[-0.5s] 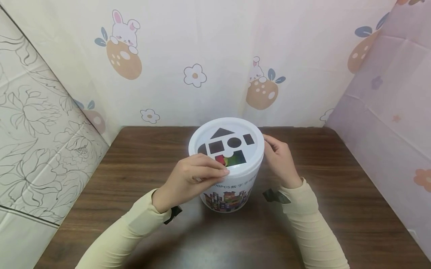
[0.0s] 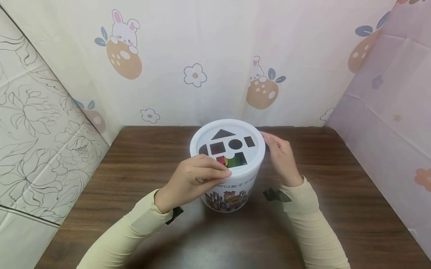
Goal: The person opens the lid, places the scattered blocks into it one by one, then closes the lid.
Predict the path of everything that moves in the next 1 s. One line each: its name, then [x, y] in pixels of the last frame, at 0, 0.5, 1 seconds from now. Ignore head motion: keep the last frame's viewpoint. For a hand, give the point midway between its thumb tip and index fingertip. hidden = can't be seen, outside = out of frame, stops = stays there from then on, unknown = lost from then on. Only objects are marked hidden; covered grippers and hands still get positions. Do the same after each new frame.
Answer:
left hand: [234, 180] [234, 180] [211, 147]

